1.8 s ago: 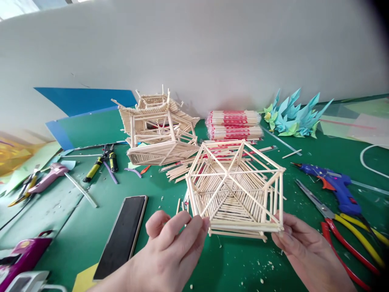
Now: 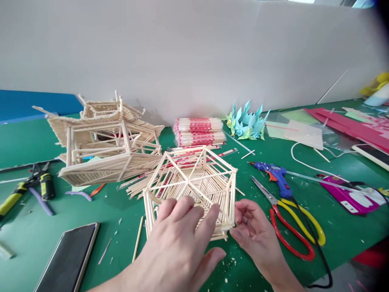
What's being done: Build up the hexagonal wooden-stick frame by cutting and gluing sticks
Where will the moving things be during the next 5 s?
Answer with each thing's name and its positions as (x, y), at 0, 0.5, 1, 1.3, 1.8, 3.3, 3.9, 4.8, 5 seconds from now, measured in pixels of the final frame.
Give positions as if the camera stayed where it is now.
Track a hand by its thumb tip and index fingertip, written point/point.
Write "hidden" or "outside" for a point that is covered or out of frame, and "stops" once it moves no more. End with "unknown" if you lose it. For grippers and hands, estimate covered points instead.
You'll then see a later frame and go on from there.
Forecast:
hexagonal wooden-stick frame: (191, 191) (191, 189) (190, 189) (190, 198) (180, 201) (175, 196) (177, 195) (179, 196) (180, 198)
left hand: (221, 244)/(220, 212) (219, 229)/(224, 221) (220, 236)/(224, 211) (182, 252)/(184, 219) (153, 256)/(143, 245) (150, 250)/(148, 251) (150, 251)/(149, 252) (149, 251)/(148, 253) (150, 249)/(149, 249)
right hand: (233, 227)/(236, 208) (233, 227)/(230, 218) (235, 230)/(231, 216) (258, 218)/(257, 209) (169, 249)/(160, 250) (163, 239)/(157, 256) (165, 240)/(161, 259) (166, 241)/(164, 263) (167, 237)/(164, 253)

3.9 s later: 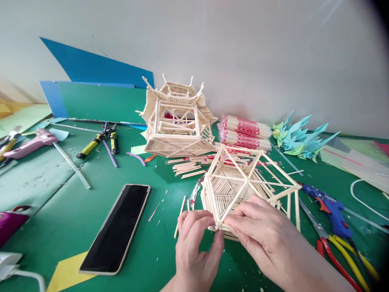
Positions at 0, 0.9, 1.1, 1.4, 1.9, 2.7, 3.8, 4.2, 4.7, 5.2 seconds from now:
hexagonal wooden-stick frame: (248, 187) (249, 189) (251, 191) (252, 197) (253, 196) (254, 196) (253, 197) (259, 193) (259, 190) (259, 188)
left hand: (215, 227)/(219, 227) (214, 226)/(218, 228) (214, 226)/(217, 225) (215, 227)/(221, 227) (213, 217)/(229, 223) (214, 219)/(230, 224) (223, 218)/(232, 223) (292, 240)/(293, 229) (297, 244)/(298, 229) (298, 239)/(300, 233)
right hand: (238, 224)/(229, 239) (235, 225)/(232, 243) (242, 222)/(236, 235) (286, 228)/(277, 219) (280, 238)/(272, 228) (269, 241)/(263, 224) (337, 230)/(324, 212) (315, 246)/(313, 229) (299, 241)/(301, 226) (300, 244)/(302, 221)

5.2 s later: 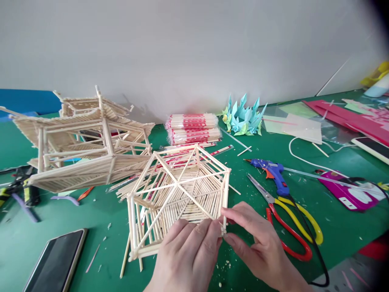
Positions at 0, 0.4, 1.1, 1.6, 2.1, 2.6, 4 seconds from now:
hexagonal wooden-stick frame: (180, 196) (180, 196) (181, 196) (180, 199) (174, 209) (160, 214) (160, 213)
left hand: (213, 240)/(220, 230) (215, 237)/(222, 228) (207, 242)/(219, 216) (215, 241)/(220, 216) (149, 261)/(147, 250) (125, 274)/(125, 268) (132, 271)/(121, 261)
right hand: (229, 237)/(221, 216) (227, 233)/(227, 199) (234, 233)/(235, 200) (262, 224)/(260, 210) (225, 247)/(215, 232) (142, 271)/(135, 259) (168, 254)/(159, 232)

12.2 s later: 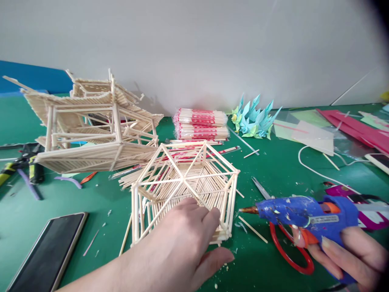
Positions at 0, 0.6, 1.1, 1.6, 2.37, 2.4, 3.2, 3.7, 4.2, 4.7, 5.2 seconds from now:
hexagonal wooden-stick frame: (186, 191) (186, 190) (185, 189) (188, 190) (190, 187) (191, 186) (192, 187) stops
blue hot glue gun: hidden hidden (314, 199) (287, 185) (288, 189) stops
left hand: (228, 251)/(220, 231) (223, 240)/(218, 238) (223, 236)/(217, 238) (219, 248)/(219, 220) (219, 238)/(217, 243) (218, 238)/(218, 244) (218, 237)/(217, 239) (217, 240)/(216, 242) outside/(219, 246) (103, 270)/(101, 253) (101, 267)/(103, 257)

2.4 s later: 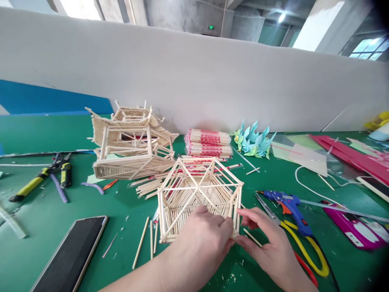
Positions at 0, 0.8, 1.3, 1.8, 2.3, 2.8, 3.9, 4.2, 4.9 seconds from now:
hexagonal wooden-stick frame: (200, 197) (201, 198) (201, 198) (203, 198) (203, 198) (203, 198) (202, 205) stops
left hand: (229, 235)/(229, 240) (228, 235)/(227, 237) (228, 238)/(227, 240) (235, 276)/(233, 229) (133, 260)/(133, 244) (130, 258)/(131, 250) (153, 263)/(152, 238) (157, 266)/(167, 239) (148, 211)/(164, 198)
right hand: (237, 235)/(237, 215) (236, 236)/(235, 220) (234, 235)/(234, 219) (246, 236)/(247, 212) (256, 224)/(256, 214) (251, 221)/(252, 210) (241, 197)/(238, 179) (237, 203)/(230, 190) (242, 222)/(235, 209)

